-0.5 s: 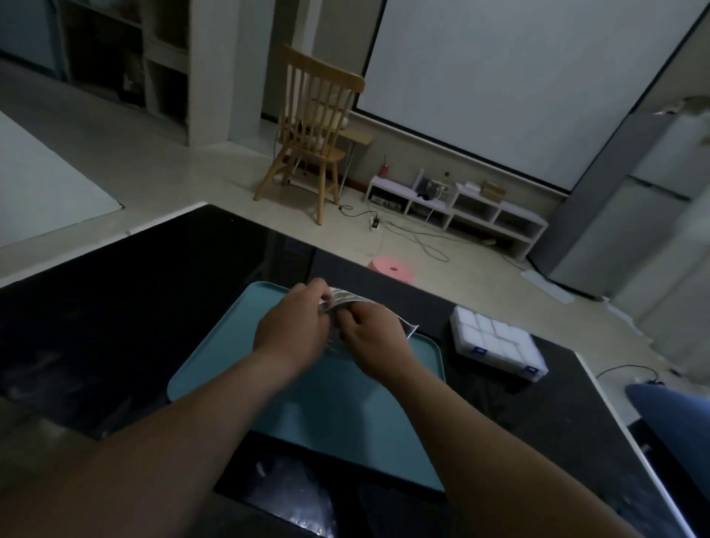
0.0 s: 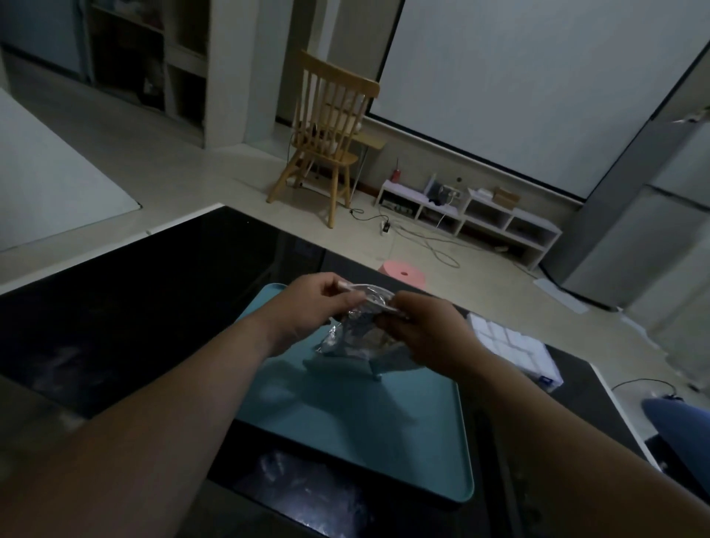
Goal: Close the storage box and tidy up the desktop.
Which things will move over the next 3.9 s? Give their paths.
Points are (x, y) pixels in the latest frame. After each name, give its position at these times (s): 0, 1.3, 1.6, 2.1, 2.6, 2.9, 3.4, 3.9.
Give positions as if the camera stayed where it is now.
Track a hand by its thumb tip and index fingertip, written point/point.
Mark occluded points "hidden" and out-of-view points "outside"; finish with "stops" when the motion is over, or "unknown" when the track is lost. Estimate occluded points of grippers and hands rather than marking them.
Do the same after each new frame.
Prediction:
silver foil bag: (364, 333) (358, 369) (346, 345) (338, 317) (316, 330) (310, 328) (301, 325) (301, 325)
teal plastic tray: (349, 388) (349, 388) (349, 388) (349, 388) (349, 388) (349, 388) (354, 381) (362, 346)
left hand: (361, 295)/(359, 299) (360, 293)/(361, 304) (332, 267)/(336, 276) (300, 251)/(307, 255) (316, 303)/(321, 273) (311, 328)/(311, 303) (333, 400)/(332, 368) (335, 390)/(357, 358)
right hand: (380, 319)/(386, 320) (371, 284)/(366, 289) (391, 315)/(390, 324) (413, 317)/(412, 319) (349, 376)/(356, 376) (320, 337)/(328, 312) (328, 411)/(344, 393) (346, 398)/(356, 368)

